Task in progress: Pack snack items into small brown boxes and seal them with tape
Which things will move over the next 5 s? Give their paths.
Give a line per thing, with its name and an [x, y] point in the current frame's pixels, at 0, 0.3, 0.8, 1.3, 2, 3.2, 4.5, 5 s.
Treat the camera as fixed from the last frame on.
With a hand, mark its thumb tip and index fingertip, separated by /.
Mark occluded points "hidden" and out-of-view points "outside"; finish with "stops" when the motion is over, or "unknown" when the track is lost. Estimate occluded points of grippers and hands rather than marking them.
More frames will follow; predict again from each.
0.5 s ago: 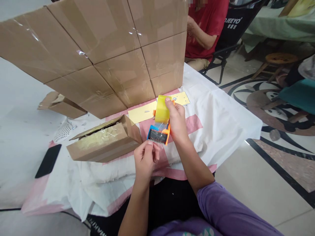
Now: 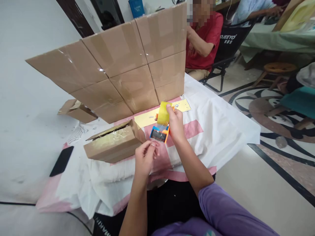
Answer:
orange and blue tape dispenser with yellow roll: [162, 123] [157, 126] [153, 133] [171, 122] [176, 126] stops
small brown cardboard box: [115, 142] [115, 142] [115, 142] [115, 142] [115, 142] [117, 147] [122, 142] [120, 143]
strip of clear tape: [155, 142] [149, 151] [142, 163] [119, 176] [91, 187] [43, 202] [108, 137] [110, 137]
left hand: [154, 143]/[159, 147] [150, 151]/[155, 155] [145, 166]/[147, 170] [114, 181]/[118, 173] [63, 226]/[49, 180] [97, 147]/[86, 132] [107, 146]/[103, 140] [104, 149]/[103, 142]
right hand: [167, 102]/[165, 113] [158, 107]/[156, 117] [149, 118]/[147, 127] [170, 116]/[169, 122] [81, 206]/[89, 198] outside [100, 138]/[103, 137] unknown

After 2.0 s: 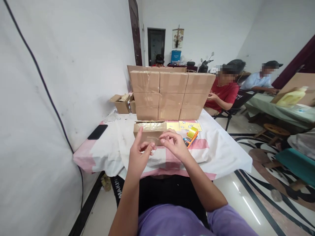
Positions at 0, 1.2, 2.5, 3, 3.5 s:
strip of clear tape: [155, 140] [143, 133] [144, 126] [146, 127] [150, 126]
left hand: [155, 142]/[140, 127] [142, 128]/[139, 117] [144, 131]/[141, 127] [142, 132]/[141, 128] [142, 133]/[140, 130]
right hand: [160, 140]/[160, 140] [135, 125]/[140, 128] [141, 124]/[141, 125] unknown

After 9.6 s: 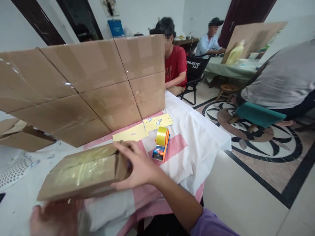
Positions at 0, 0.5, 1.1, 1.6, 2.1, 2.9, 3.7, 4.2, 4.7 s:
small brown cardboard box: [86, 172] [185, 101] [170, 100] [170, 100] [170, 100] hidden hidden hidden hidden
small brown cardboard box: [24, 135] [24, 135] [24, 135] [15, 136] [5, 124] [90, 157] [87, 164] stops
right hand: [112, 190]/[113, 143] [183, 107]/[201, 99] [106, 110]/[101, 90] [12, 151]/outside outside [94, 148]/[88, 154] outside unknown

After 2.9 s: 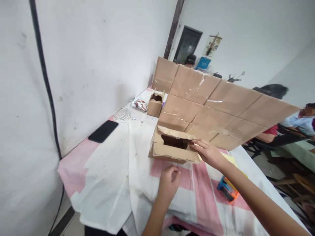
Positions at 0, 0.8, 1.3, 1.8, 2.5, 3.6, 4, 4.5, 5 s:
small brown cardboard box: [173, 146] [168, 149] [168, 149] [168, 149] [169, 145] [176, 161] [181, 162] [172, 149] [172, 149]
green and white drink carton: hidden hidden hidden [161, 94] outside [231, 180] [244, 191] [242, 178] [256, 194]
left hand: [178, 173]/[181, 176] [133, 109]/[130, 109] [140, 104]/[136, 102] [156, 89]/[146, 74] [202, 170]/[199, 153] [201, 190]/[194, 172] [194, 180]/[186, 172] [177, 158]/[175, 158] [174, 157]/[185, 151]
right hand: [198, 149]/[189, 148] [113, 145]/[106, 150] unknown

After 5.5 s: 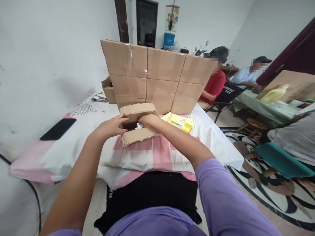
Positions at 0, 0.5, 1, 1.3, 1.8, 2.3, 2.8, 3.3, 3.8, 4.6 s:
orange and blue tape dispenser with yellow roll: [187, 129] [187, 129] [187, 129] [187, 129] [187, 129] [187, 129] [187, 129] [184, 138] stops
green and white drink carton: [140, 126] [138, 132] [138, 132] [138, 132] hidden hidden hidden hidden hidden hidden
left hand: [126, 130]/[129, 119] [127, 135]/[131, 127] [127, 133]/[130, 126] [128, 132]/[130, 124] [126, 123]/[106, 109] [131, 139]/[131, 127] [129, 121]/[129, 124] [146, 129]/[145, 124] [151, 134]/[151, 129] [177, 149]/[175, 155]
right hand: [144, 128]/[141, 126] [145, 132]/[139, 128] [142, 127]/[142, 125] [149, 122]/[149, 123] [158, 118]/[157, 110] [159, 120]/[157, 117] [190, 133]/[191, 130] [182, 132]/[181, 132] unknown

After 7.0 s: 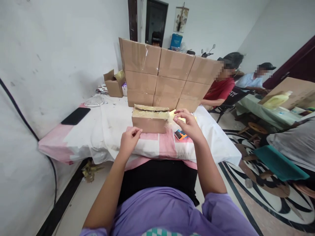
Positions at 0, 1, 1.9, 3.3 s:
small brown cardboard box: [150, 119] [152, 117] [156, 112] [152, 116]
strip of clear tape: [170, 118] [153, 110] [167, 107] [167, 107]
left hand: [141, 130]/[142, 133] [153, 122]/[155, 115] [159, 109]/[158, 111] [155, 123]/[160, 118]
right hand: [174, 118]/[174, 121] [157, 111]/[158, 107] [198, 119]/[197, 120] [197, 120]/[196, 120]

